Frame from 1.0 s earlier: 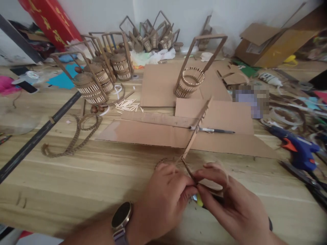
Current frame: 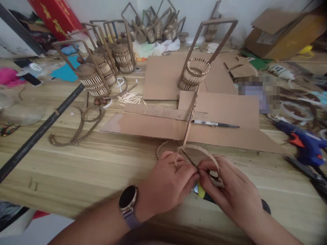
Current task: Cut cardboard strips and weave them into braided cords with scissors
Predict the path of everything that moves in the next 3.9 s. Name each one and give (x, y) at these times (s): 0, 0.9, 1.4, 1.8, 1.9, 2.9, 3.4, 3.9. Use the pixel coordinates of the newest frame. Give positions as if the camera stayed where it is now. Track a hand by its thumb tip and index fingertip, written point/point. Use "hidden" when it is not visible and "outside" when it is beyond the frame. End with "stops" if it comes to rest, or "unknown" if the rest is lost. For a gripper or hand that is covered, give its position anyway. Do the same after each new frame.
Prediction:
corrugated cardboard strip with peeling layers: (184, 148) (182, 146) (183, 146) (186, 148) (185, 145) (191, 151) (193, 152) (191, 149)
left hand: (197, 173)/(193, 180) (193, 167)/(192, 174) (197, 174)/(194, 179) (194, 172)/(195, 179) (192, 172)/(194, 178) (198, 177)/(197, 181) (194, 176)/(195, 182) (192, 170)/(194, 180)
right hand: (203, 168)/(200, 176) (205, 173)/(204, 174) (204, 168)/(199, 174) (204, 166)/(205, 175) (203, 167)/(202, 169) (202, 172)/(201, 179) (203, 171)/(203, 181) (198, 172)/(192, 167)

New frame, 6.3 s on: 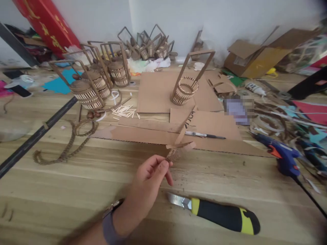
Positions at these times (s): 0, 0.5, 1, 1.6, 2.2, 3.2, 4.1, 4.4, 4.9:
corrugated cardboard strip with peeling layers: (176, 144) (168, 145) (169, 147) (172, 149) (173, 151) (171, 149) (184, 161) (182, 163) (184, 165)
black scissors: hidden (204, 175) (196, 174) (197, 174) (198, 178) (201, 186) (198, 174) stops
left hand: (168, 158)/(168, 171) (163, 155)/(165, 168) (164, 156)/(166, 170) (167, 158)/(168, 173) (170, 164)/(165, 180) (171, 168)/(170, 184) (184, 186)/(186, 196) (185, 189)/(188, 196) (181, 189)/(187, 197)

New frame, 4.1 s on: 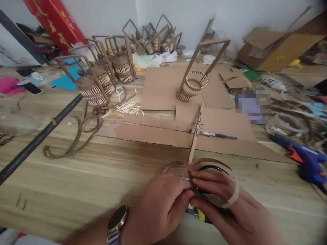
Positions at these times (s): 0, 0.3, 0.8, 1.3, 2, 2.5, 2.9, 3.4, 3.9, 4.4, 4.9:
corrugated cardboard strip with peeling layers: (191, 162) (189, 164) (191, 167) (190, 164) (192, 164) (183, 151) (179, 147) (176, 144) (178, 145) stops
black scissors: (207, 181) (207, 181) (207, 181) (207, 181) (207, 181) (199, 184) (199, 185) (205, 184) (205, 177) stops
left hand: (190, 189)/(193, 199) (192, 192)/(194, 200) (187, 192)/(194, 201) (190, 188)/(192, 195) (191, 190)/(194, 197) (174, 165)/(173, 179) (168, 160)/(166, 174) (168, 158)/(165, 170) (169, 160)/(166, 172) (170, 159)/(167, 171) (171, 159)/(169, 173)
right hand: (196, 197)/(195, 185) (201, 191)/(198, 194) (201, 189)/(200, 197) (200, 188)/(198, 194) (204, 187)/(201, 192) (195, 210)/(196, 197) (211, 186)/(198, 181) (234, 193)/(202, 180) (217, 187)/(195, 166) stops

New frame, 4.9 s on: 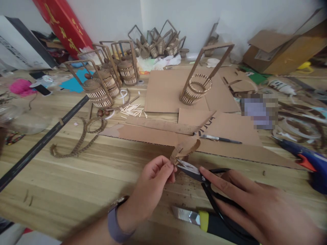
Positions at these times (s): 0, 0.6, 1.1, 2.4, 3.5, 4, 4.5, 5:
corrugated cardboard strip with peeling layers: (181, 150) (182, 152) (180, 151) (191, 169) (184, 161) (176, 147) (175, 149) (179, 148)
black scissors: (205, 181) (204, 190) (207, 191) (209, 185) (209, 185) (201, 186) (203, 184) (205, 182)
left hand: (173, 162)/(170, 177) (175, 168)/(171, 184) (172, 163)/(170, 181) (197, 200)/(196, 210) (176, 174)/(175, 190) (166, 156)/(163, 170) (166, 155)/(163, 169) (171, 158)/(169, 173)
right hand: (222, 193)/(199, 171) (216, 199)/(195, 172) (214, 200)/(193, 178) (202, 201)/(198, 198) (203, 190)/(200, 189) (224, 196)/(204, 184) unknown

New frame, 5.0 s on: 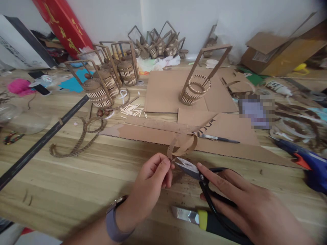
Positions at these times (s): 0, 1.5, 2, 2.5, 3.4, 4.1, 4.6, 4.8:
corrugated cardboard strip with peeling layers: (179, 147) (183, 150) (187, 154) (190, 162) (197, 170) stops
black scissors: (204, 180) (206, 194) (208, 195) (241, 188) (227, 185) (223, 196) (230, 186) (226, 191)
left hand: (170, 157)/(169, 172) (174, 166)/(171, 185) (176, 167)/(174, 186) (186, 179)/(184, 192) (192, 191)/(194, 201) (193, 191)/(196, 202) (193, 192)/(197, 200) (200, 195)/(197, 195)
right hand: (213, 191)/(194, 165) (200, 203)/(182, 181) (204, 211)/(189, 194) (209, 192)/(214, 179) (201, 184)/(208, 175) (200, 188)/(202, 179) (203, 183)/(211, 176) (202, 187)/(209, 180)

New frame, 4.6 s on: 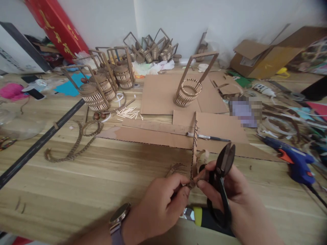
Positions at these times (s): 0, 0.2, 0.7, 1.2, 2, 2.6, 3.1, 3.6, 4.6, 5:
corrugated cardboard strip with peeling layers: (193, 167) (192, 167) (190, 168) (190, 167) (189, 166) (172, 148) (173, 149) (174, 149) (175, 148) (176, 151)
black scissors: (219, 180) (216, 184) (214, 179) (219, 174) (214, 174) (199, 179) (198, 177) stops
left hand: (187, 188)/(191, 197) (193, 191)/(192, 191) (185, 187)/(189, 198) (186, 185)/(189, 197) (187, 188)/(191, 200) (168, 159)/(170, 168) (169, 157)/(169, 170) (169, 156)/(172, 170) (169, 157)/(173, 169) (170, 160)/(170, 172)
right hand: (196, 179)/(204, 172) (195, 184)/(202, 176) (194, 178)/(199, 172) (198, 178)/(202, 169) (195, 176)/(202, 168) (196, 188)/(191, 170) (201, 184)/(191, 166) stops

